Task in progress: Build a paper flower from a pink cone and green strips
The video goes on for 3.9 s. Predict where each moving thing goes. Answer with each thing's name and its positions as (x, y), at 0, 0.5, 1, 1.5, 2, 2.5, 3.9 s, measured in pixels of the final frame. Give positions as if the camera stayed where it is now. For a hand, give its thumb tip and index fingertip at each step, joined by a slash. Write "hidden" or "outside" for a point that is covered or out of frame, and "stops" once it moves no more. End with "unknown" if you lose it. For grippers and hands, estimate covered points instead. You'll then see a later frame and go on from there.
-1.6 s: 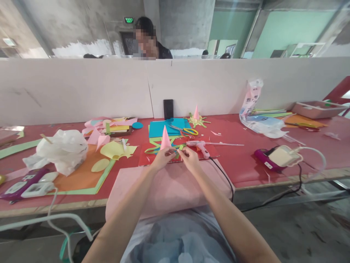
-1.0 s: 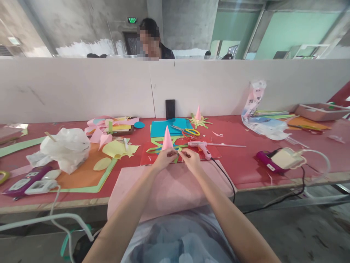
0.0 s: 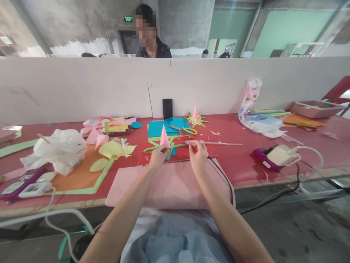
green paper strip: (169, 152) (164, 150) (164, 147) (164, 148) (164, 148) (164, 148) (170, 149)
pink hot glue gun: (199, 145) (197, 145) (190, 144) (183, 146) (183, 146) (185, 146) (200, 147)
left hand: (169, 150)/(169, 151) (163, 147)/(163, 147) (163, 149)/(163, 149) (162, 150)/(163, 150) (162, 151)/(163, 151) (163, 150)/(163, 151) (169, 148)/(168, 150)
right hand: (191, 146)/(191, 143) (196, 150)/(201, 148) (190, 149)/(195, 146) (186, 152)/(188, 147) (187, 152)/(189, 147) (187, 152)/(190, 147) (174, 155)/(174, 156)

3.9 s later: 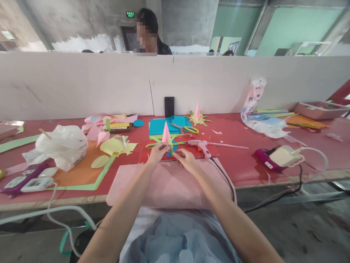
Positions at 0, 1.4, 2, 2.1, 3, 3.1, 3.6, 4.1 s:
green paper strip: (171, 148) (169, 156) stops
left hand: (170, 146)/(169, 148) (167, 151)/(167, 151) stops
right hand: (175, 153)/(175, 155) (171, 161)/(172, 165) stops

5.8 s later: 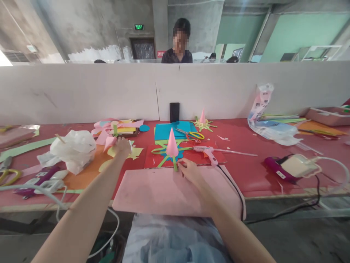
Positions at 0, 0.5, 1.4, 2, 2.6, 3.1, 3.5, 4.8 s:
pale pink paper strip: hidden hidden (129, 124) (180, 155) (181, 157) (185, 153) stops
left hand: (129, 141)/(127, 139) (132, 149)/(130, 149) (133, 123)/(133, 124) (176, 149)/(176, 151) (178, 151)/(177, 154) (170, 148)/(167, 143) (171, 148)/(167, 141) unknown
right hand: (179, 164)/(177, 165) (179, 164)/(177, 166) (180, 164)/(177, 166) (188, 153)/(182, 159) (181, 157)/(181, 164) (188, 155)/(184, 159) (184, 155)/(184, 159) (186, 156)/(186, 162)

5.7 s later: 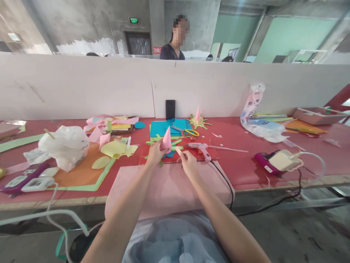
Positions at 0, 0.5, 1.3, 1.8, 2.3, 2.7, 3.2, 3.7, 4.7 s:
pink hot glue gun: (202, 148) (202, 148) (202, 148) (202, 148) (202, 148) (203, 148) (197, 145) (192, 146) (186, 148)
pale pink paper strip: (179, 152) (179, 151) (178, 149) (172, 151) (168, 148) (168, 148) (164, 149) (163, 147) (165, 149)
left hand: (167, 149)/(165, 139) (166, 153)/(160, 140) (171, 148)/(173, 150) (173, 150)/(173, 153) (165, 145)/(166, 148) (163, 144)/(166, 147) (156, 146)/(160, 150) stops
right hand: (182, 153)/(181, 157) (182, 153)/(182, 157) (182, 151)/(181, 155) (177, 153)/(177, 159) (202, 146)/(201, 146) (205, 151)/(208, 153) (199, 148)/(199, 147) (190, 150)/(195, 150) (188, 156)/(191, 151)

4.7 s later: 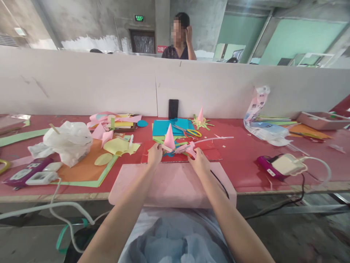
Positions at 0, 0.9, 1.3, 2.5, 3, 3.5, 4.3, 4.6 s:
pink hot glue gun: (188, 148) (187, 148) (205, 146) (208, 149) stops
pale pink paper strip: (167, 148) (167, 149) (167, 147) (177, 153) (174, 155) stops
left hand: (160, 145)/(163, 149) (161, 146)/(163, 149) (161, 144)/(163, 148) (175, 147)/(172, 150) (170, 148)/(171, 151) (171, 150)/(170, 153) (167, 151)/(168, 151) (167, 151)/(169, 151)
right hand: (190, 156)/(193, 151) (190, 156)/(193, 152) (200, 149)/(207, 149) (181, 157)/(180, 162) (177, 159)/(176, 164) (174, 160)/(174, 165) stops

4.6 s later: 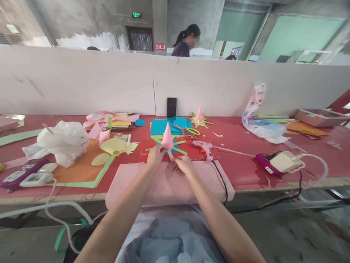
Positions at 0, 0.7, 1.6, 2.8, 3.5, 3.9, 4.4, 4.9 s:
right hand: (172, 157)/(171, 163) (170, 158)/(171, 164) (177, 153)/(176, 161) (174, 159)/(169, 152) (174, 160)/(169, 152) (174, 159)/(170, 153) (175, 159)/(171, 156) (203, 154)/(207, 148)

